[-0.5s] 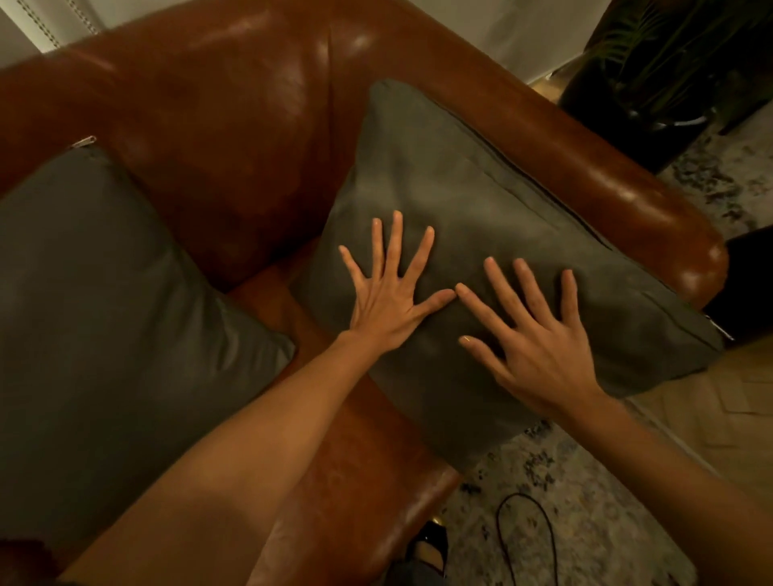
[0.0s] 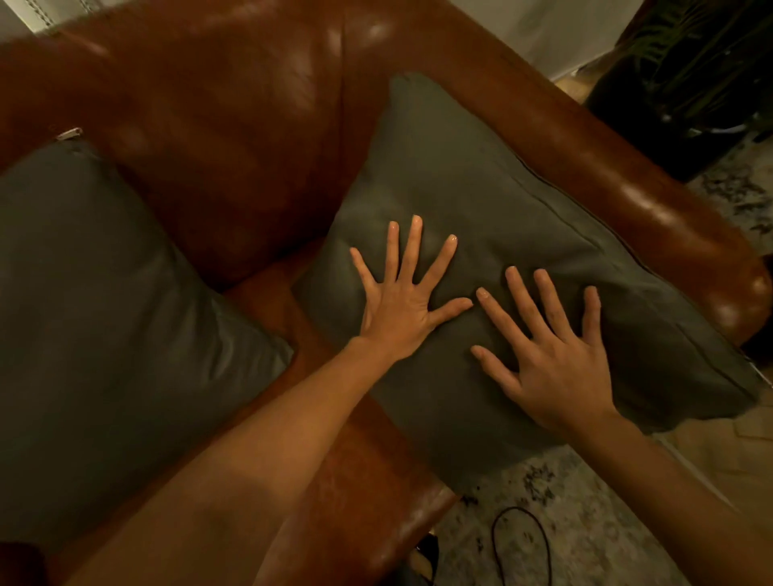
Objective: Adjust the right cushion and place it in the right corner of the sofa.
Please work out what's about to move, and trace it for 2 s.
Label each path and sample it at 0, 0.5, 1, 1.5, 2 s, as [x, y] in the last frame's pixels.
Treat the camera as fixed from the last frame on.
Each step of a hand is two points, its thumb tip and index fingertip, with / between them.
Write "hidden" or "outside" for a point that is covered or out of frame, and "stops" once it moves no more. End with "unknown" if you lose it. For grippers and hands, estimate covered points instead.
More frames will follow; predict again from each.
dark grey-green cushion: [501, 284] [499, 286] [486, 296] [480, 291] [482, 308]
left hand: [464, 297]/[444, 232] [466, 290]/[447, 230] [442, 303]/[413, 230] [422, 300]/[377, 253] [448, 252]/[417, 184]
right hand: [481, 345]/[489, 285] [477, 338]/[489, 281] [474, 345]/[483, 290] [455, 371]/[456, 313] [492, 349]/[508, 288]

